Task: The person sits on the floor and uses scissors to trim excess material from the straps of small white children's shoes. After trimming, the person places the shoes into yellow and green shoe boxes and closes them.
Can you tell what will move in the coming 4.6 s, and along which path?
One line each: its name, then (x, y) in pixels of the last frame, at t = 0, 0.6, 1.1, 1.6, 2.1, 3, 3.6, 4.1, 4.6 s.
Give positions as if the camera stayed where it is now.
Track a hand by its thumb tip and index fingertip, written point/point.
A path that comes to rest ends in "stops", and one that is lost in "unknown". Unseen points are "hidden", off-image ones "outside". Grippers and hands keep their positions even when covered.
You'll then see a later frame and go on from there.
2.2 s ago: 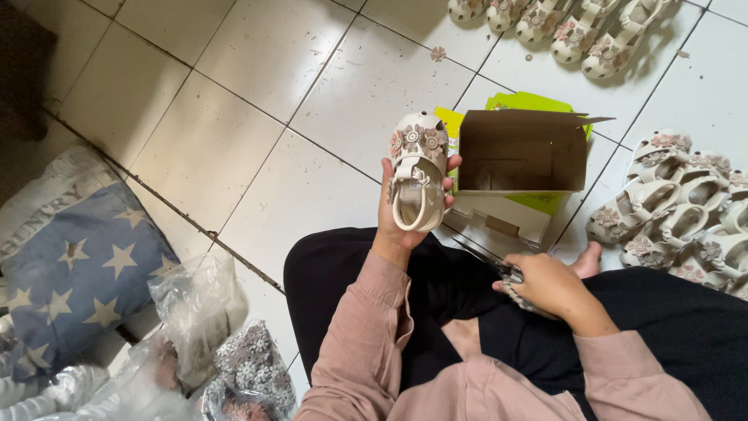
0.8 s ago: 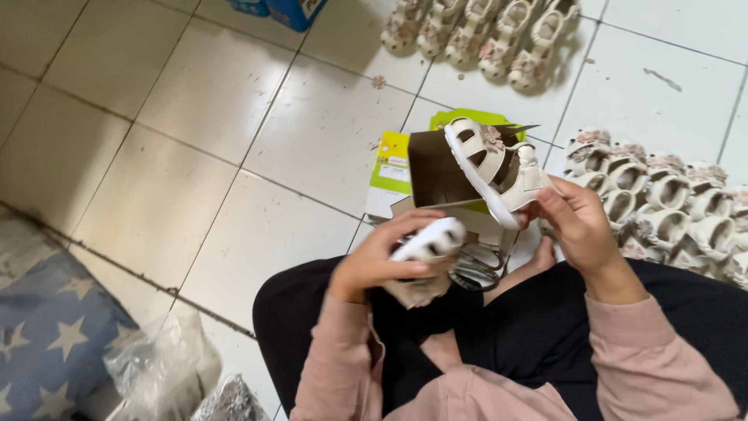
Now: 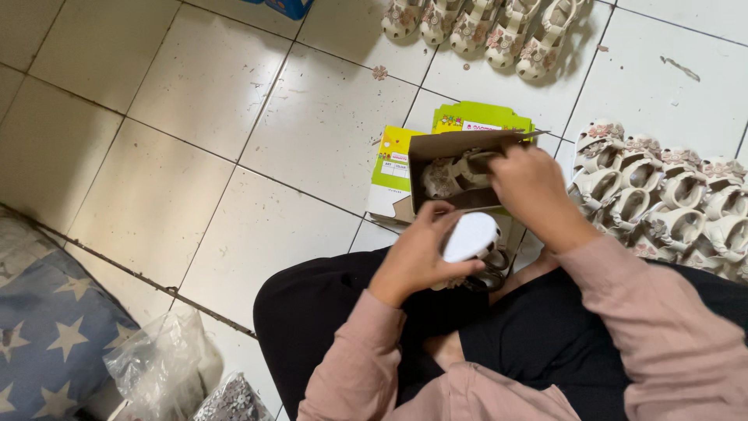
white child's sandal with flowers: (466, 247) (561, 165) (472, 187) (473, 193) (465, 193) (464, 189) hidden hidden hidden
yellow and green shoe box: (467, 172) (465, 178) (467, 172) (467, 173) (468, 176) (464, 179) (472, 185) (467, 185) (563, 171)
left hand: (475, 266)/(457, 211) (423, 192)/(424, 160) (440, 224)/(430, 151) (441, 231)/(431, 152) (444, 209)/(431, 153) (430, 208)/(420, 191) (455, 225)/(446, 185) (448, 224)/(454, 181) (546, 224)/(532, 191)
right hand: (501, 176)/(502, 169) (577, 163)/(538, 144) (489, 206)/(479, 172) (499, 206)/(484, 185) (499, 212)/(486, 198) (502, 201)/(504, 172) (476, 225)/(470, 171) (485, 221)/(457, 182) (562, 224)/(606, 175)

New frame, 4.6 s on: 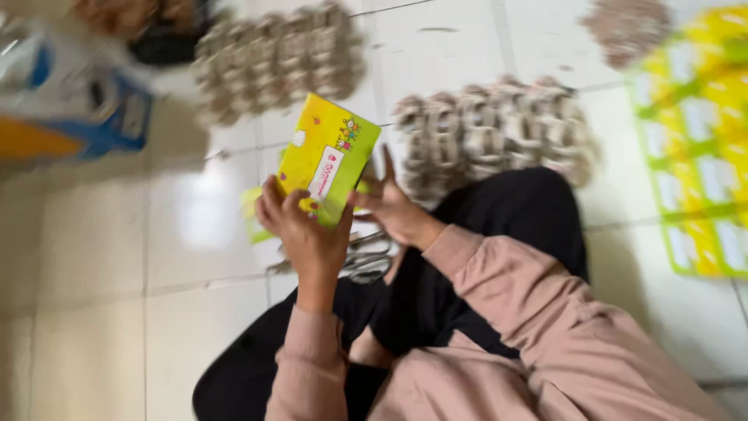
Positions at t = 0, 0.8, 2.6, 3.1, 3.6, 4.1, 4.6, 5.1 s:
yellow and green shoe box: (327, 160) outside hidden hidden hidden hidden hidden hidden
yellow and green shoe box: (264, 210) (264, 210) (264, 210) (313, 192) (312, 193) (275, 163) (302, 207) (293, 198)
left hand: (349, 203)/(301, 189) (281, 256)/(257, 243) (273, 265)/(251, 246) (269, 236)/(244, 229) (291, 248)/(269, 246) (318, 238)/(298, 238) (307, 254)/(222, 239) (287, 209)/(240, 200)
right hand: (350, 198)/(383, 141) outside unknown

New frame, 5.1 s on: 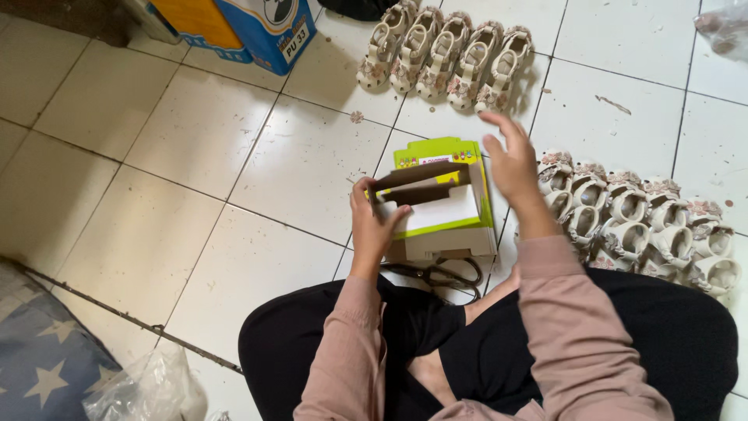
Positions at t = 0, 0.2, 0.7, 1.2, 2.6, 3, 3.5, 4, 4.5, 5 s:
yellow and green shoe box: (428, 201) (429, 201) (428, 207) (421, 189) (421, 189) (413, 179) stops
white child's sandal with flowers: (501, 80) (501, 80) (501, 80) (501, 80) (512, 116) (506, 246) (426, 271) (385, 235) (415, 239) (415, 237)
white child's sandal with flowers: (470, 74) (470, 74) (470, 74) (470, 74) (492, 85) (514, 196) (470, 257) (504, 241) (474, 218) (473, 222)
left hand: (412, 207)/(373, 176) (399, 201)/(368, 170) (399, 198)/(377, 175) (396, 203)/(385, 178) (384, 184)/(371, 168) (495, 294)/(448, 213) (390, 242)/(428, 224) (341, 214)/(396, 200) (378, 213)/(425, 208) (378, 212)/(426, 207)
right hand: (473, 142)/(466, 124) (455, 182)/(456, 158) (448, 189)/(457, 170) (453, 214)/(459, 198) (509, 91)/(519, 85) (557, 212)/(548, 213) (490, 284)/(487, 249) (518, 254)/(514, 247) (483, 255)/(482, 240) (483, 256)/(484, 242)

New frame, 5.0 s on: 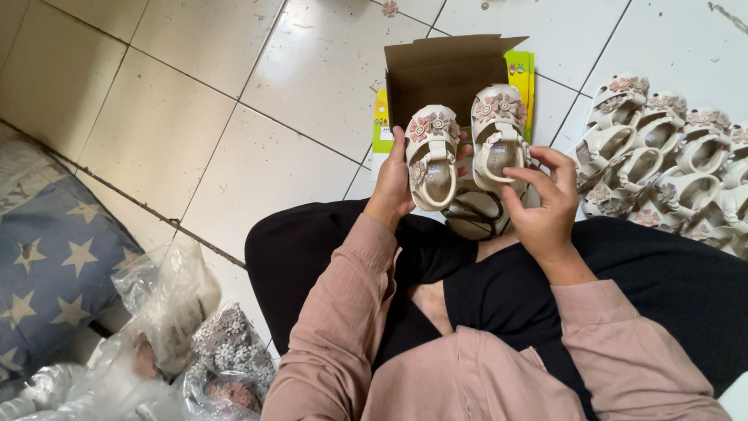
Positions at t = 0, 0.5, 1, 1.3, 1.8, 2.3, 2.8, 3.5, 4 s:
large metal scissors: (470, 212) (470, 212) (470, 212) (470, 212) (452, 202) (490, 200) (447, 232) (451, 236) (477, 224)
white child's sandal with flowers: (432, 157) (450, 174) (443, 144) (428, 168) (388, 128) (359, 114) (357, 115) (362, 113) (341, 109)
white child's sandal with flowers: (499, 137) (472, 62) (396, 53) (399, 67) stops
left hand: (396, 125)/(451, 124) (461, 165)/(449, 136) (455, 145)/(437, 126) (441, 148)/(434, 133) (350, 116)/(395, 96) (326, 137)/(356, 67) (360, 156)/(366, 76) (372, 149)/(365, 87) (316, 128)/(335, 81)
right hand: (504, 186)/(509, 171) (518, 119)/(527, 102) (457, 90)/(448, 83) (477, 105)/(479, 100) (451, 220)/(443, 194) (484, 221)/(480, 193) (467, 279)/(437, 232) (438, 285)/(447, 217) (475, 237)/(472, 213)

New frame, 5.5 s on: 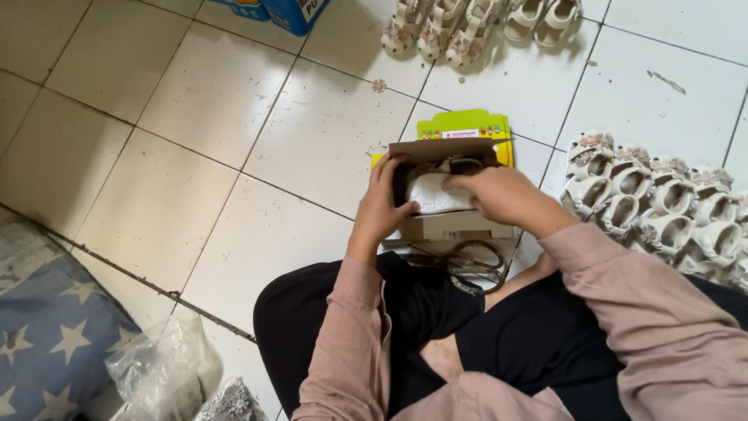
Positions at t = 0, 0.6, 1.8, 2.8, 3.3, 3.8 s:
yellow and green shoe box: (446, 180) (450, 181) (452, 179) (618, 173) outside outside
left hand: (419, 206)/(403, 156) (414, 205)/(406, 196) (447, 215)/(435, 176) (503, 256)/(490, 208) (436, 224)/(433, 198) (437, 226)/(436, 202)
right hand: (475, 202)/(446, 187) (488, 196)/(485, 176) (464, 217)/(452, 169) (589, 235)/(606, 192) outside outside

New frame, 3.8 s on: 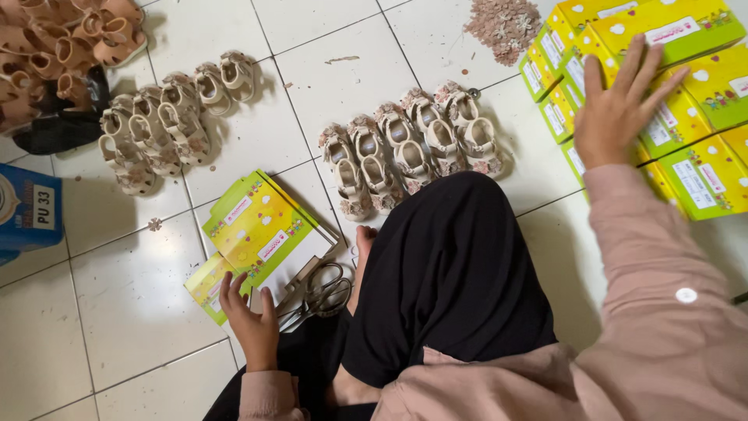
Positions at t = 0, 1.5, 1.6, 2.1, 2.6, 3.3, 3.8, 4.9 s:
yellow and green shoe box: (259, 240) (247, 212) (222, 209) (222, 213) (250, 248) (267, 243) (266, 251) (237, 250)
left hand: (265, 289)/(245, 274) (259, 292)/(209, 296) (265, 289)/(220, 283) (242, 287)/(240, 267) (233, 274)/(182, 271) (227, 263)/(203, 256) (235, 266)/(205, 265) (190, 280)/(193, 270)
right hand: (591, 105)/(594, 75) (292, 227)/(283, 202) (293, 261)/(274, 229) (287, 200)/(269, 190) (200, 248)/(197, 242) (252, 204)/(259, 184) (265, 231)/(261, 205) (196, 107)/(206, 117)

